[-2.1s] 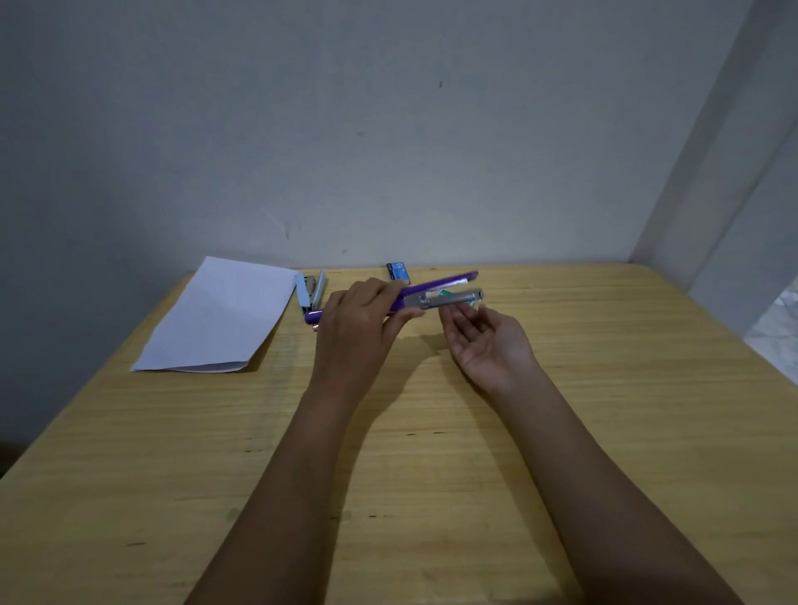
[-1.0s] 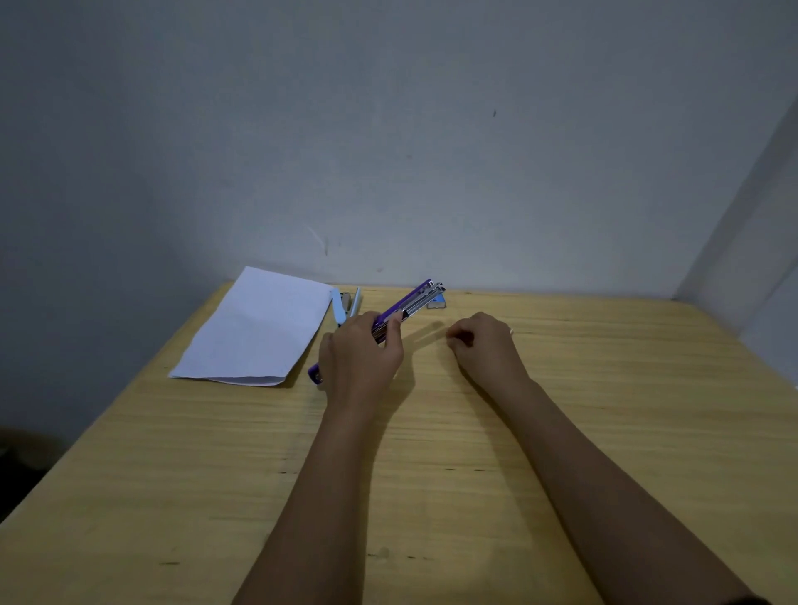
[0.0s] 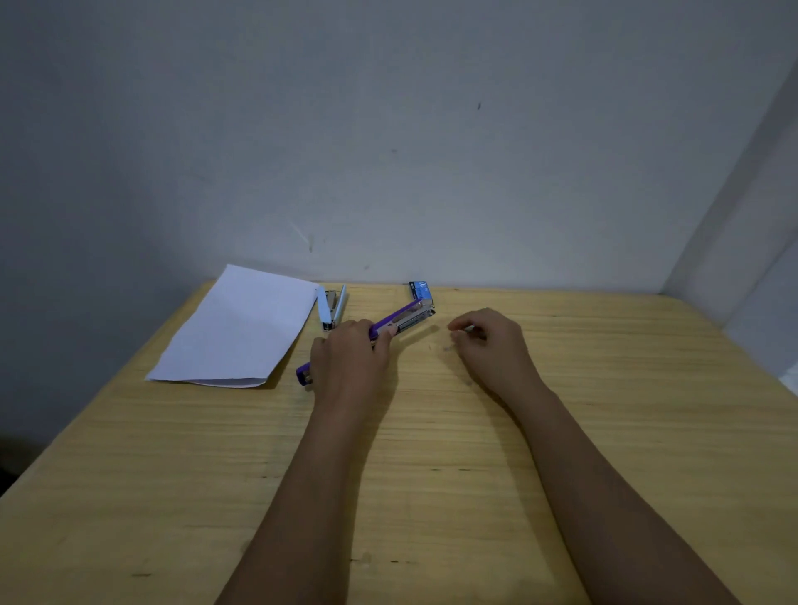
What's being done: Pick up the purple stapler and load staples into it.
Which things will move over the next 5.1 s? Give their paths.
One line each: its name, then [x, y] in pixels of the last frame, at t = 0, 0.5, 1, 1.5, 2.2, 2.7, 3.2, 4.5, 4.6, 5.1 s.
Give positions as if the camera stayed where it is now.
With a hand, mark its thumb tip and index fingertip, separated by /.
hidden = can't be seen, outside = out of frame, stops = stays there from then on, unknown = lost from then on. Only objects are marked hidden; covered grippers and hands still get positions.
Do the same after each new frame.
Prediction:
purple stapler: [370, 337] [363, 344] [372, 347] [397, 340] [387, 349] stops
green staple box: hidden [480, 335] [491, 349] [486, 353] [476, 359] [488, 361] [495, 360] [477, 359] [476, 360] [493, 357]
strip of staples: hidden hidden hidden hidden hidden hidden [467, 362] [451, 365] [451, 364] [502, 340]
left hand: [389, 317]/[375, 325] [376, 331]/[360, 329] [378, 332]/[359, 325] [376, 339]/[356, 315] [420, 334]/[396, 306] [447, 363]/[446, 350] [448, 367]/[447, 341] [447, 376]/[447, 355] [446, 376]/[445, 354] [441, 368]/[445, 349]
right hand: [458, 331]/[449, 327] [491, 337]/[485, 321] [507, 355]/[494, 338] [499, 359]/[488, 342] [489, 363]/[478, 348] [500, 366]/[491, 349] [476, 351]/[472, 351] [448, 365]/[448, 365] [448, 362]/[446, 363] [501, 333]/[499, 339]

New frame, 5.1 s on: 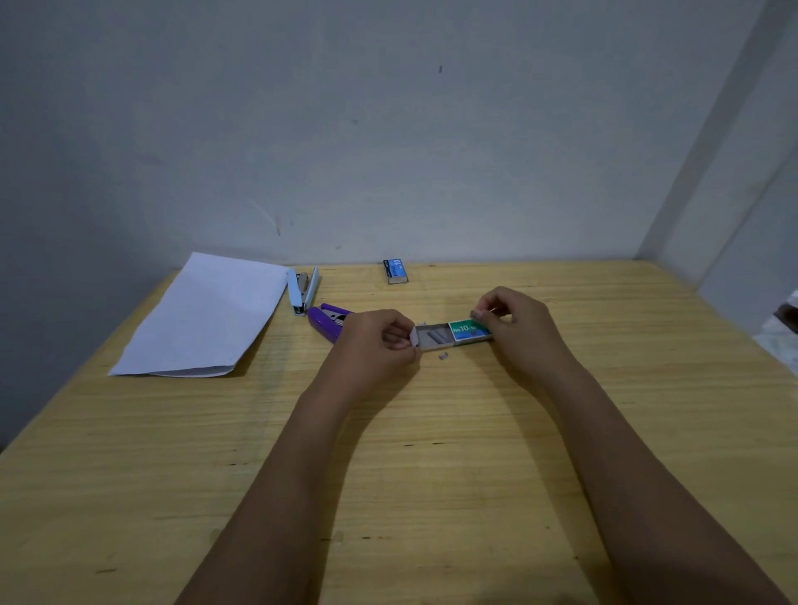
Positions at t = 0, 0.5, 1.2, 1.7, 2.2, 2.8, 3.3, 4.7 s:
purple stapler: [334, 324] [334, 324] [334, 324] [334, 324] [355, 329] [334, 303] [323, 284] [406, 313]
green staple box: [466, 331] [462, 334] [446, 338] [442, 338] [490, 315] hidden hidden hidden
strip of staples: [475, 313] [472, 321] [454, 322] [440, 317] [493, 300] [462, 304] [456, 310] [456, 307]
left hand: [414, 346]/[418, 326] [422, 334]/[425, 319] [433, 340]/[428, 314] [400, 317]/[400, 299] [389, 345]/[377, 303] [370, 301]/[368, 287] [315, 274]/[324, 270] [392, 284]/[382, 267]
right hand: [474, 306]/[473, 313] [470, 316]/[472, 321] [457, 314]/[457, 320] [441, 316]/[441, 321] [498, 301]/[493, 306] [468, 302]/[455, 298] [458, 308]/[447, 301] [461, 308]/[450, 299]

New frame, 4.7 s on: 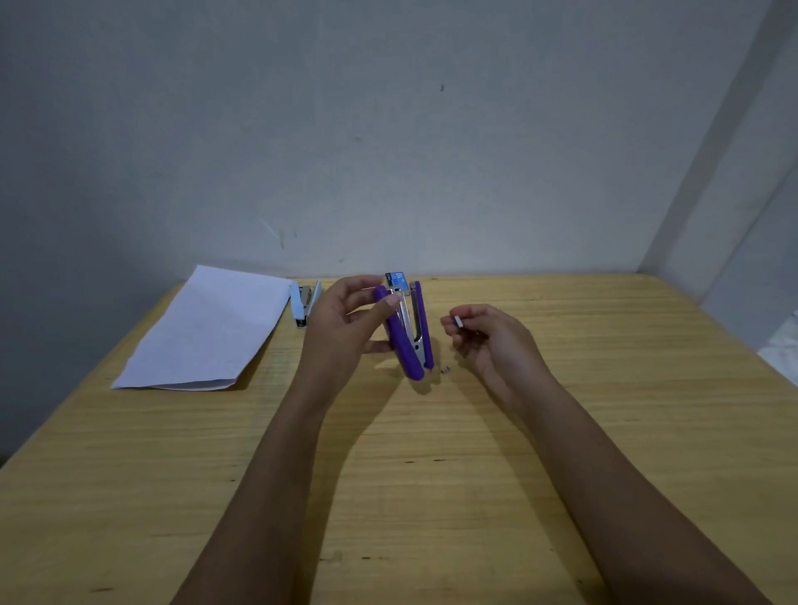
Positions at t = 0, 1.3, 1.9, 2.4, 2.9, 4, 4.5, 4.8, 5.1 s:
purple stapler: [405, 331] [412, 312] [373, 335] [371, 337] [373, 338] [380, 343] [382, 341] [388, 336] [431, 322]
strip of staples: [458, 321] hidden [491, 351] [465, 331] [459, 323] [443, 322] [439, 319] [447, 313] hidden
left hand: [394, 298]/[384, 281] [369, 293]/[372, 287] [393, 306]/[376, 337] [392, 308]/[375, 335] [393, 310]/[374, 341] [409, 316]/[390, 336] [406, 315]/[387, 336] [408, 311]/[395, 332] [420, 325]/[405, 305]
right hand: [463, 321]/[451, 313] [490, 314]/[476, 318] [477, 332]/[459, 331] [468, 335]/[473, 319] [461, 322]/[456, 319] [442, 320]/[436, 311] [447, 310]/[438, 294] [460, 311]/[443, 312] [504, 306]/[496, 307]

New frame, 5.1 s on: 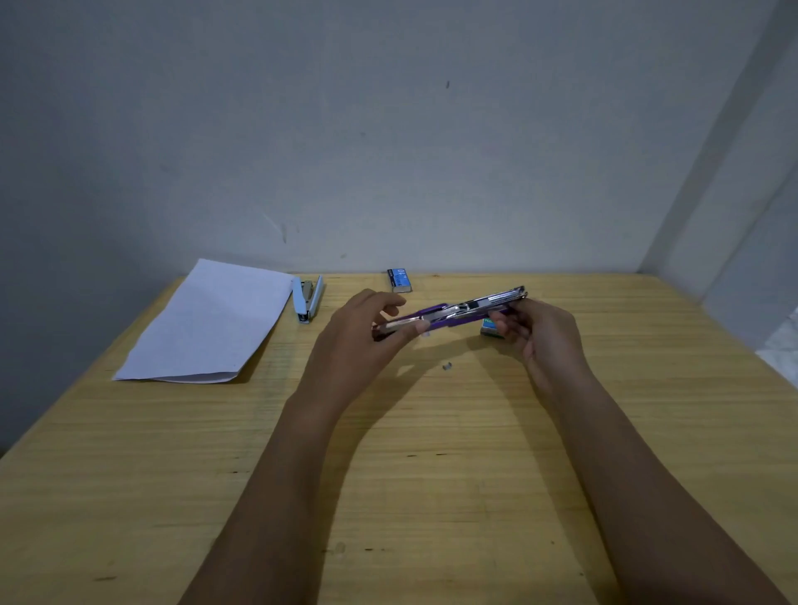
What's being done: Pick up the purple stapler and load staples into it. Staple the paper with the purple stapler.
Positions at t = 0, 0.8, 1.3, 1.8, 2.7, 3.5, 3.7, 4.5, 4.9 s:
purple stapler: [436, 316] [428, 313] [414, 302] [436, 305] [254, 295] [435, 269] [485, 277] [515, 300] [505, 313]
white paper sheets: [207, 322] [207, 322] [207, 322] [207, 322] [182, 337] [327, 289] [376, 304] [412, 292] [398, 276]
left hand: [423, 320]/[409, 301] [422, 310]/[410, 292] [417, 300]/[407, 284] [382, 274]/[396, 281] [192, 342]/[126, 317] [273, 295]/[278, 279] [308, 296]/[316, 292] [366, 309]/[372, 305] [356, 303]/[357, 294]
right hand: [506, 303]/[499, 303] [481, 288]/[466, 292] [418, 341]/[421, 273] [418, 342]/[437, 288] [235, 320]/[243, 319] [393, 280]/[404, 264] [448, 258]/[452, 259] [462, 311]/[489, 298] [452, 319]/[477, 307]

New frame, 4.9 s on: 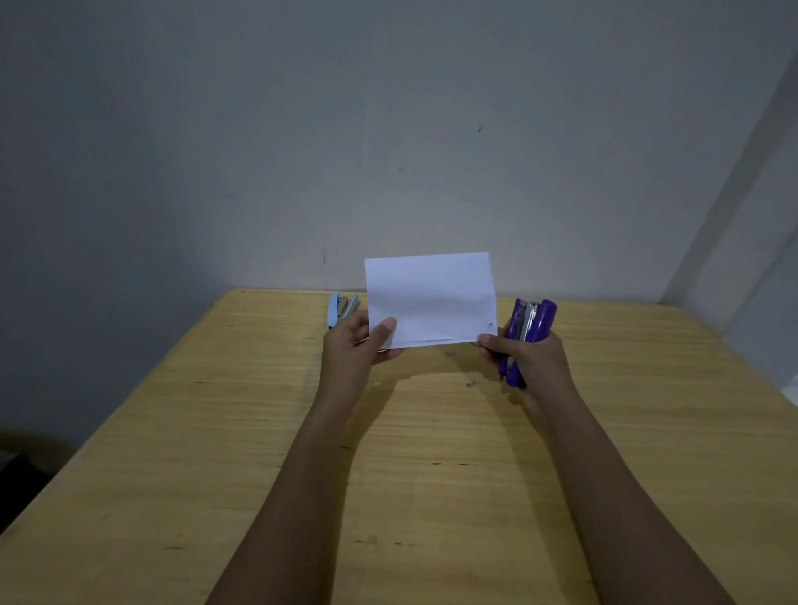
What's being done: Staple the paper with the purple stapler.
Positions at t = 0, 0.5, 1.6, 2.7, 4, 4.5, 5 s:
purple stapler: [526, 337] [538, 333] [459, 354] [488, 351] [499, 356] [501, 349] [459, 352]
white paper sheets: [431, 299] [443, 295] [461, 281] [430, 278] [445, 285] [404, 276] [250, 311]
left hand: [390, 321]/[392, 313] [406, 330]/[405, 327] [419, 320]/[415, 305] [381, 306]/[383, 299] [395, 311]/[397, 305] [362, 306]/[366, 305] [254, 334]/[227, 335]
right hand: [477, 340]/[500, 330] [496, 323]/[517, 318] [454, 312]/[434, 336] [491, 309]/[468, 317] [502, 311]/[490, 325] [518, 309]/[485, 321] [447, 334]/[454, 324]

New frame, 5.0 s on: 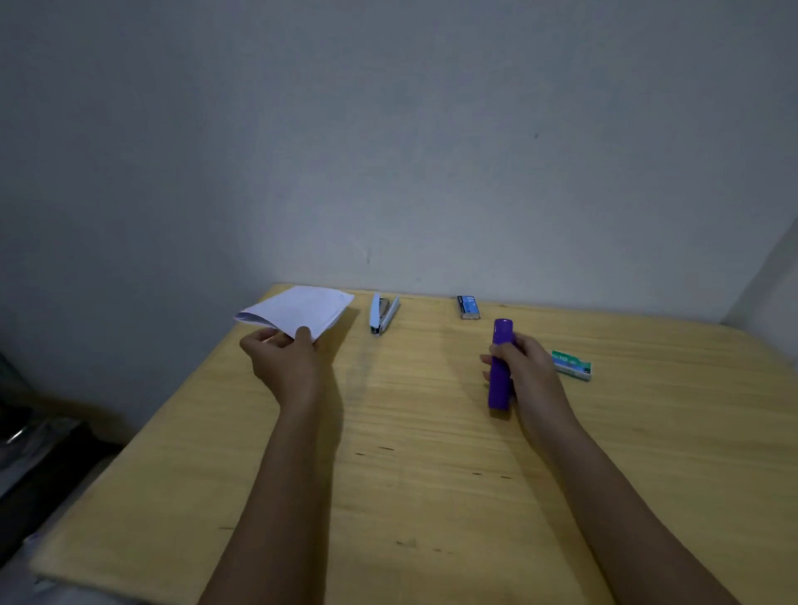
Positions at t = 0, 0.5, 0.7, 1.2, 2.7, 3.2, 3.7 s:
purple stapler: [501, 363] [418, 324] [411, 314] [404, 308] stops
green staple box: [570, 365] [570, 365] [570, 365] [570, 365] [540, 349] [493, 310] [480, 306]
white paper sheets: [298, 309] [323, 317] [331, 312] [314, 313] stops
left hand: [300, 332]/[275, 330] [305, 343]/[276, 328] [317, 332]/[309, 302] [328, 324]/[312, 302] [432, 355]/[431, 336] [435, 354]/[432, 329] [435, 355]/[430, 329]
right hand: [490, 344]/[496, 334] [405, 321]/[423, 322] [407, 309]/[423, 310] [395, 315]/[411, 306] [549, 359]/[543, 339] [496, 319]/[499, 309] [489, 318]/[487, 302]

